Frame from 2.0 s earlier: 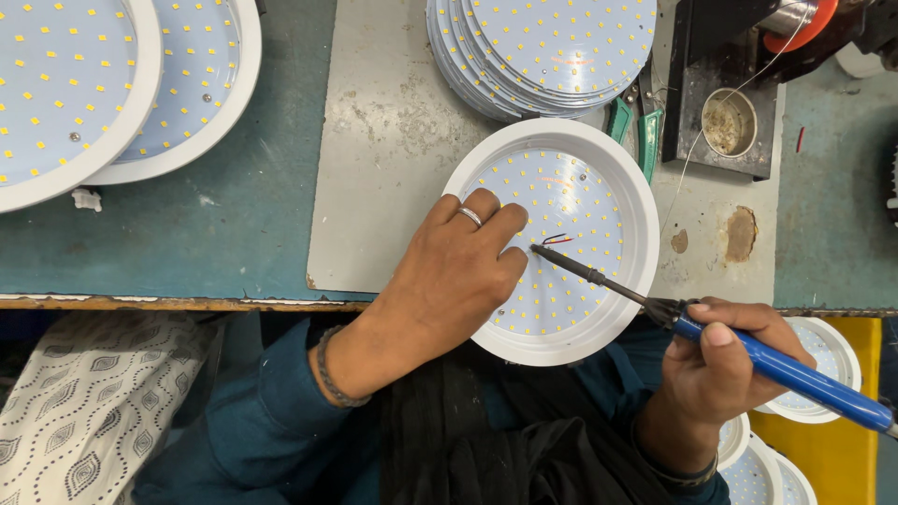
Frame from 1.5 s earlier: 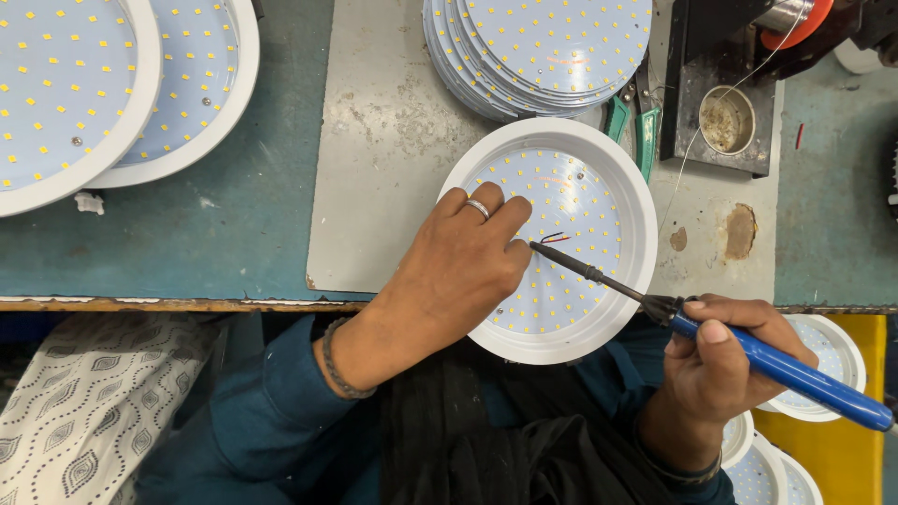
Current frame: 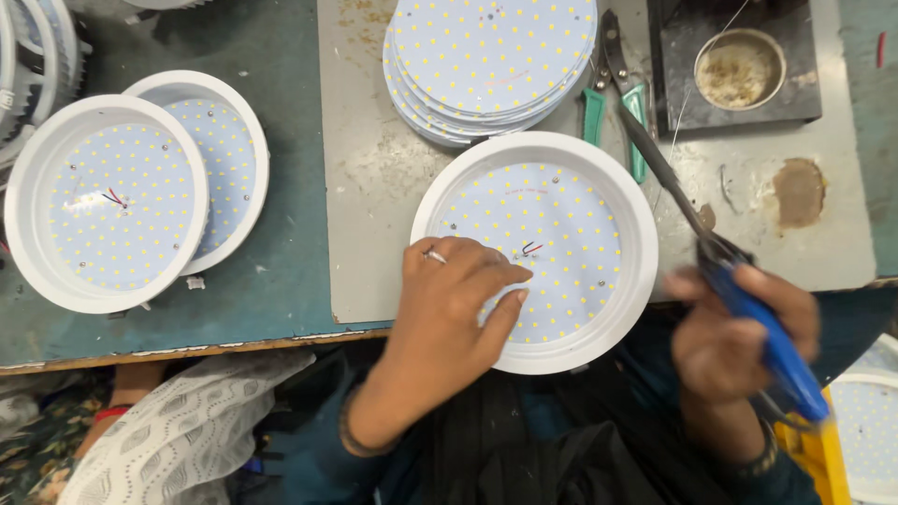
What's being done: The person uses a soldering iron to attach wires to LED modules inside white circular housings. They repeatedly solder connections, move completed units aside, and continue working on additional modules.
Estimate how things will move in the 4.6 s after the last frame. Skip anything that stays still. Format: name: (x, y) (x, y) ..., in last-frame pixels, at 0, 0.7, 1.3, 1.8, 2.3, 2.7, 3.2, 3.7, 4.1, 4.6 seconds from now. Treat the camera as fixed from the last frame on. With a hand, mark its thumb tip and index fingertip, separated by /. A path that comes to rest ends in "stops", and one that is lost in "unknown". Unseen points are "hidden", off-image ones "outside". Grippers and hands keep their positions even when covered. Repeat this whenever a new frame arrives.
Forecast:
blue-handled soldering iron: (724, 272) (661, 264) (663, 260) (757, 312) (804, 323) (712, 315) (714, 318) (708, 313) (732, 312) (861, 235)
left hand: (515, 295)/(521, 275) (509, 277)/(519, 263) (513, 278)/(514, 267) (511, 275)/(505, 269) (517, 272)/(514, 266) (520, 272)/(515, 265) (517, 269)/(514, 263) (517, 269)/(513, 264) (513, 269)/(510, 263) (505, 396)/(491, 309)
right hand: (745, 330)/(751, 277) (650, 315)/(665, 263) (660, 317)/(676, 267) (824, 365)/(803, 302) (866, 330)/(837, 319) (745, 319)/(723, 301) (752, 322)/(737, 299) (739, 317)/(719, 301) (775, 318)/(793, 297) outside

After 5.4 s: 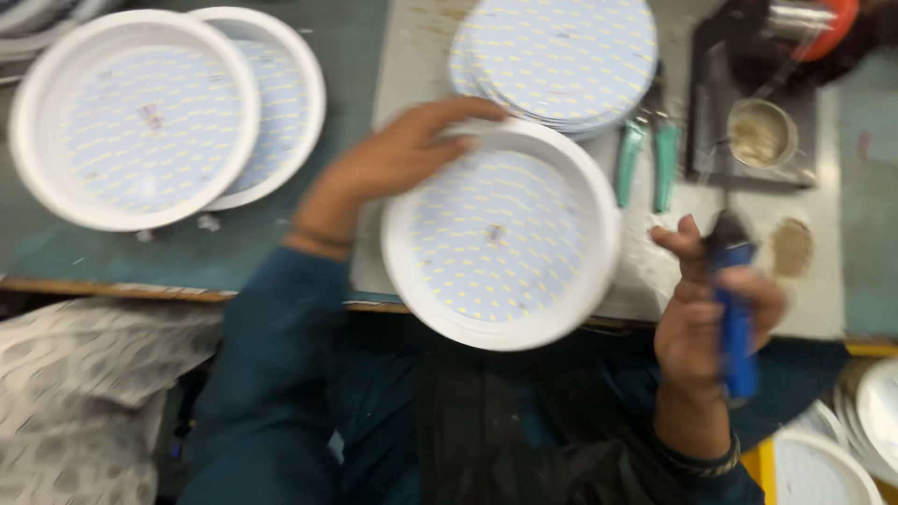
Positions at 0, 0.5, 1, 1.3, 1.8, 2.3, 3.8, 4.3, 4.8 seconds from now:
blue-handled soldering iron: (730, 252) (623, 270) (649, 275) (696, 219) (657, 212) (661, 214) (654, 226) (674, 220) (759, 319)
white round LED housing: (500, 234) (513, 261) (522, 259) (510, 273) (525, 275) (527, 276) (517, 289) (531, 279) (531, 277)
left hand: (476, 147)/(512, 110) (464, 272)/(515, 253) (468, 295)/(481, 254) (422, 252)/(459, 235) (526, 272)/(552, 183) (515, 271)/(559, 173) (522, 299)/(509, 295) (518, 288)/(507, 285) (517, 285)/(506, 282)
right hand: (716, 310)/(742, 282) (591, 298)/(604, 297) (608, 308)/(626, 302) (617, 273)/(668, 239) (620, 278)/(640, 231) (619, 279)/(643, 232) (610, 286)/(639, 243) (622, 277)/(659, 236) (756, 349)/(806, 321)

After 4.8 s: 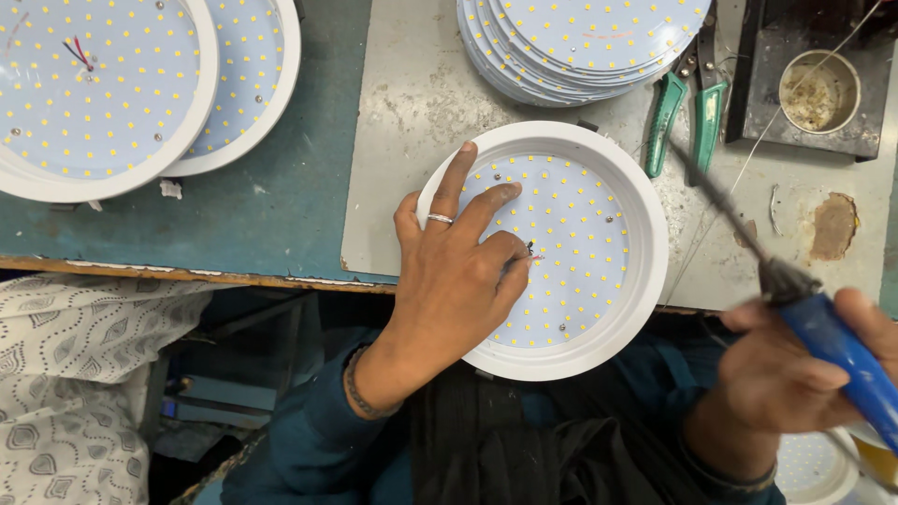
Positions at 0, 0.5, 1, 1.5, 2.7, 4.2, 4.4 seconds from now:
blue-handled soldering iron: (803, 306) (719, 332) (738, 334) (719, 330) (755, 327) hidden hidden
white round LED housing: (84, 77) (84, 77) (84, 77) (84, 77) (84, 77) (84, 77) (4, 50)
left hand: (526, 262)/(514, 259) (524, 263)/(511, 257) (523, 263)/(511, 262) (524, 264)/(512, 263) (524, 265)/(513, 264) outside outside
right hand: (797, 340)/(859, 310) (751, 334)/(814, 326) (764, 333)/(821, 323) (756, 332)/(815, 322) (801, 334)/(828, 328) unknown

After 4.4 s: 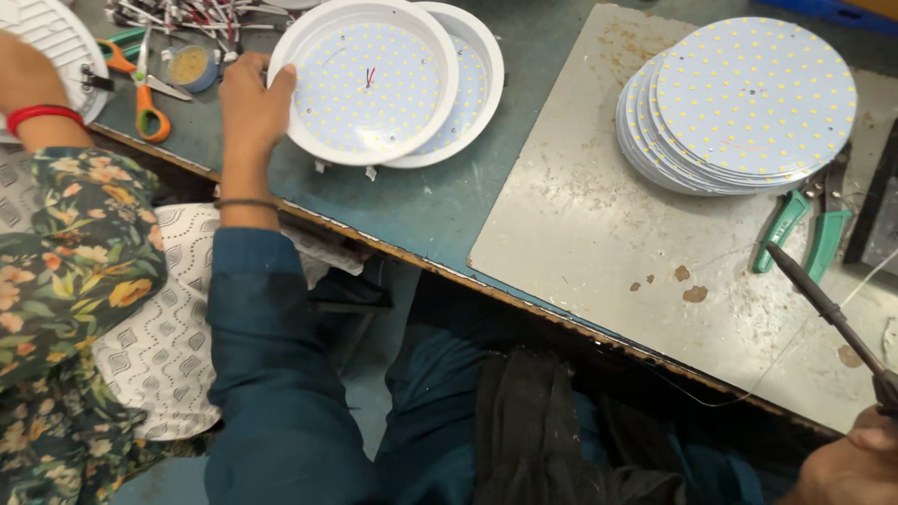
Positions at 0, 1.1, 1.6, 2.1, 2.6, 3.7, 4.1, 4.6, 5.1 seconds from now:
blue-handled soldering iron: hidden (768, 338) (771, 345) (773, 347) (768, 347) (774, 344) (771, 342) (775, 350) (794, 356)
white round LED housing: (363, 81) (669, 295) (663, 302) (664, 304) (661, 303) stops
left hand: (288, 62)/(278, 58) (631, 301)/(657, 293) (635, 331)/(670, 324) (660, 328)/(657, 309) (678, 327)/(661, 308) (657, 309)/(671, 307) (657, 314)/(664, 309) (662, 311)/(660, 301) (655, 306)/(655, 299)

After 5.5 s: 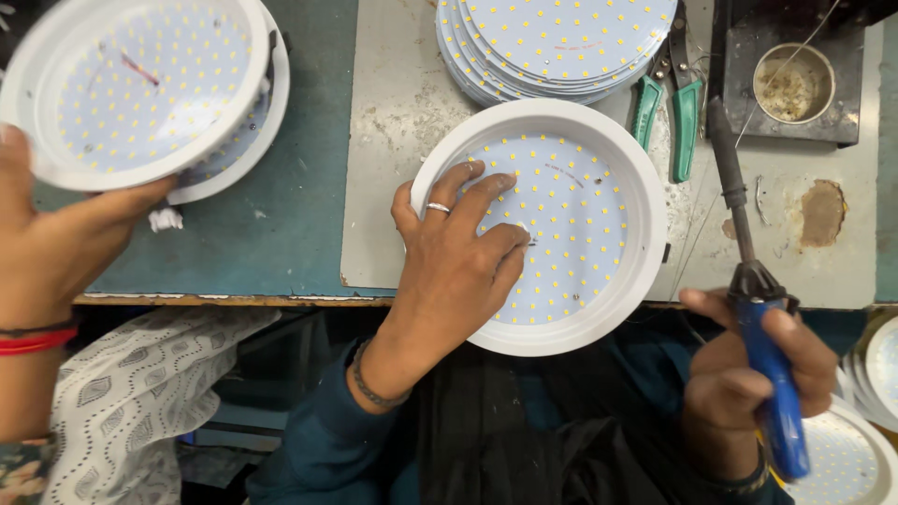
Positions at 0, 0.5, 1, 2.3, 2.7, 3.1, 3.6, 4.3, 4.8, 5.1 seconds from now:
blue-handled soldering iron: (755, 295) (766, 316) (714, 320) (716, 317) (718, 315) (733, 312) (778, 309) (636, 221) stops
white round LED housing: (539, 227) (532, 223) (529, 226) (526, 224) (526, 222) (526, 222) (510, 229) (457, 254) (488, 249) (485, 253)
left hand: (519, 252)/(520, 245) (515, 242)/(507, 239) (510, 243)/(503, 239) (507, 242)/(500, 234) (505, 239)/(498, 237) (505, 241)/(499, 238) (532, 371)/(507, 294) (470, 159)/(496, 113) (461, 278)/(474, 274) (481, 290)/(491, 284)
right hand: (759, 377)/(789, 306) (808, 372)/(813, 306) (736, 329)/(725, 306) (737, 319)/(728, 301) (741, 321)/(738, 297) (765, 319)/(760, 297) (829, 327)/(807, 298) (565, 281)/(608, 249) (587, 279)/(624, 242) (582, 284)/(622, 246)

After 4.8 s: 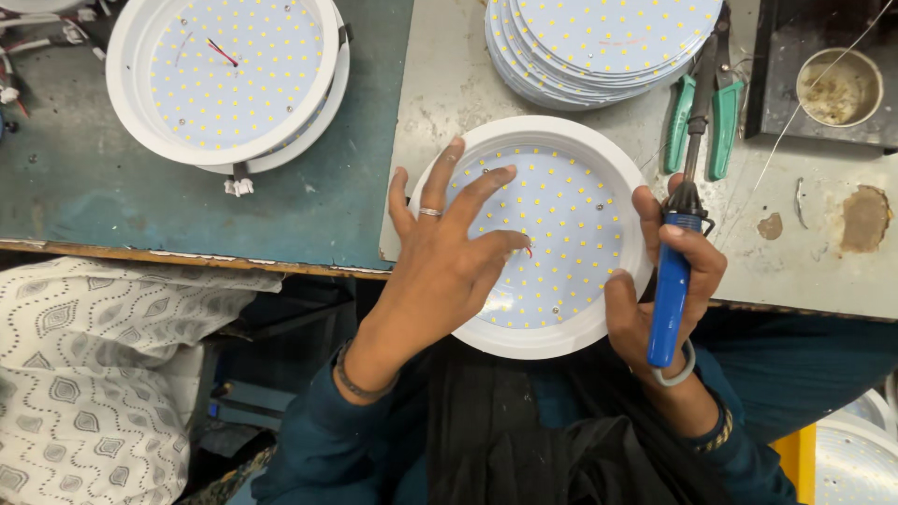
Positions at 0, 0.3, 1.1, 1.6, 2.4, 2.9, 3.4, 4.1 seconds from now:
blue-handled soldering iron: (682, 216) (677, 220) (686, 224) (686, 225) (763, 258) (731, 329) (683, 307) (717, 295)
left hand: (503, 262)/(517, 258) (521, 274)/(532, 269) (526, 273)/(523, 264) (525, 259)/(515, 264) (521, 253)/(511, 253) (515, 253)/(509, 253) stops
right hand: (623, 272)/(667, 234) (617, 277)/(664, 239) (623, 280)/(670, 242) (624, 284)/(672, 243) (709, 304)/(774, 275) (760, 326)/(763, 312) (683, 297)/(693, 287) (738, 287)/(797, 264)

